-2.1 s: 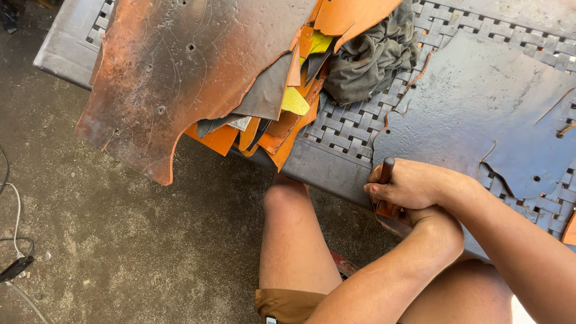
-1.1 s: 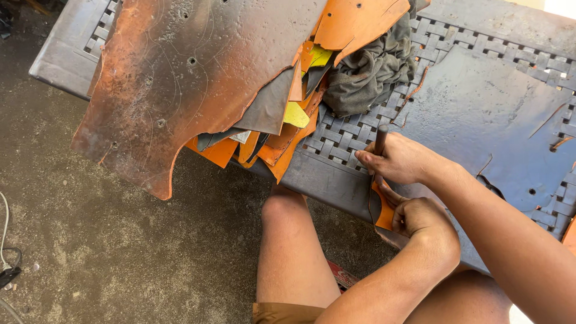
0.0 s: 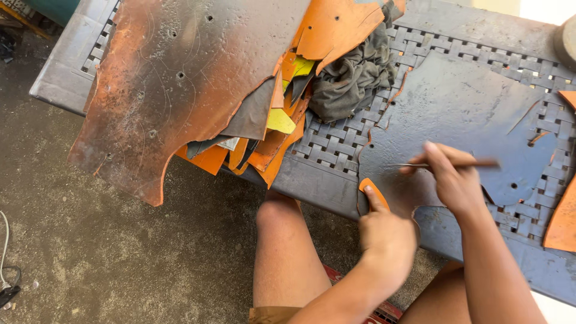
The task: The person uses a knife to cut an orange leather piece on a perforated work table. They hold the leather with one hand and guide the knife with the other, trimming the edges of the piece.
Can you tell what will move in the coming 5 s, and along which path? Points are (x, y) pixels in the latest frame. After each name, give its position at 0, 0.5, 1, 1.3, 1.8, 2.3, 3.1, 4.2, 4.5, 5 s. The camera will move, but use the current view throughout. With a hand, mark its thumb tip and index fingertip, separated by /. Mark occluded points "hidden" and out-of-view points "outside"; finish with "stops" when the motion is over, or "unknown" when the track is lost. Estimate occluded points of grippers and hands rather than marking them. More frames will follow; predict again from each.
small curved orange leather piece: (373, 193) (373, 208) (384, 217) (402, 218) (411, 215) (409, 214) (408, 219) (404, 217) stops
thin wooden-handled knife: (455, 165) (491, 236) (493, 241) (447, 245) (439, 243) (445, 238) (440, 244) (439, 243) (438, 243) (447, 241)
left hand: (397, 234)/(387, 230) (370, 227)/(357, 196) (370, 222)/(377, 203) (398, 229)/(390, 207) (413, 232)/(387, 183) (405, 213)/(397, 197) (408, 243)/(398, 206) (395, 242)/(395, 202) (396, 243)/(395, 201) (402, 237)/(401, 208)
right hand: (427, 146)/(414, 160) (474, 210)/(462, 209) (473, 214)/(466, 207) (419, 244)/(431, 222) (407, 250)/(422, 219) (411, 246)/(434, 229) (409, 255)/(422, 227) (407, 252)/(420, 225) (406, 253)/(419, 225) (418, 245)/(426, 224)

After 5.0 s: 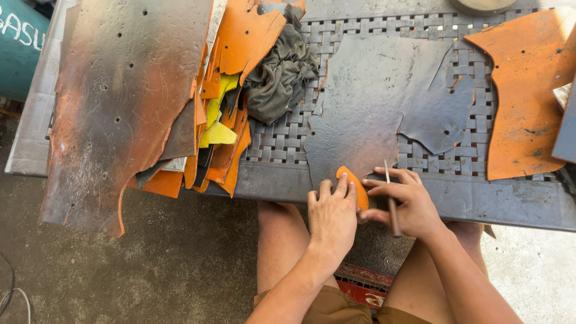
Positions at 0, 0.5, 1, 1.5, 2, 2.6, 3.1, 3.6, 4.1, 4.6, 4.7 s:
small curved orange leather piece: (355, 187) (355, 189) (356, 188) (356, 186) (356, 185) (356, 187) (365, 210) (348, 171) (358, 206) stops
thin wooden-handled knife: (392, 203) (392, 182) (391, 195) (401, 177) (394, 171) (389, 242) (390, 250) (431, 248) (356, 169) (348, 170) (348, 171)
left hand: (356, 210)/(350, 184) (355, 209)/(350, 185) (354, 209)/(353, 184) (350, 209)/(349, 185) (354, 214)/(352, 187) (349, 209)/(351, 184) (358, 194)/(357, 194) (366, 199)/(366, 200) (384, 217)/(381, 215) stops
right hand: (367, 213)/(373, 193) (372, 179)/(370, 168) (371, 200)/(372, 182) (383, 166)/(372, 165) (374, 160)/(366, 170) (374, 218)/(380, 225) (370, 230)/(364, 228) (407, 221)/(412, 230) (332, 180)/(349, 188) (331, 184)/(344, 191) (330, 184)/(346, 192)

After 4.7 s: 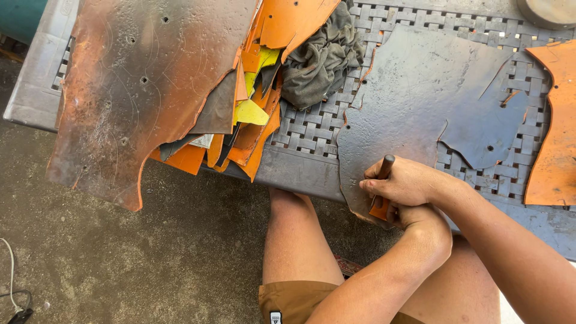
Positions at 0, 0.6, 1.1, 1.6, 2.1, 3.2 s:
small curved orange leather piece: (380, 208) (380, 211) (379, 198) (381, 199) (379, 198) (520, 232)
thin wooden-handled knife: (384, 172) (360, 178) (382, 138) (375, 134) (406, 131) (569, 238)
left hand: (411, 228)/(407, 222) (408, 228)/(405, 220) (410, 225)/(406, 219) (406, 228)/(402, 220) (410, 213)/(398, 204) (379, 220)/(385, 231)
right hand: (362, 185)/(378, 194) (356, 185)/(366, 181) (357, 146)/(377, 157) (356, 144)/(373, 156) (383, 132)/(390, 149) (553, 212)/(546, 213)

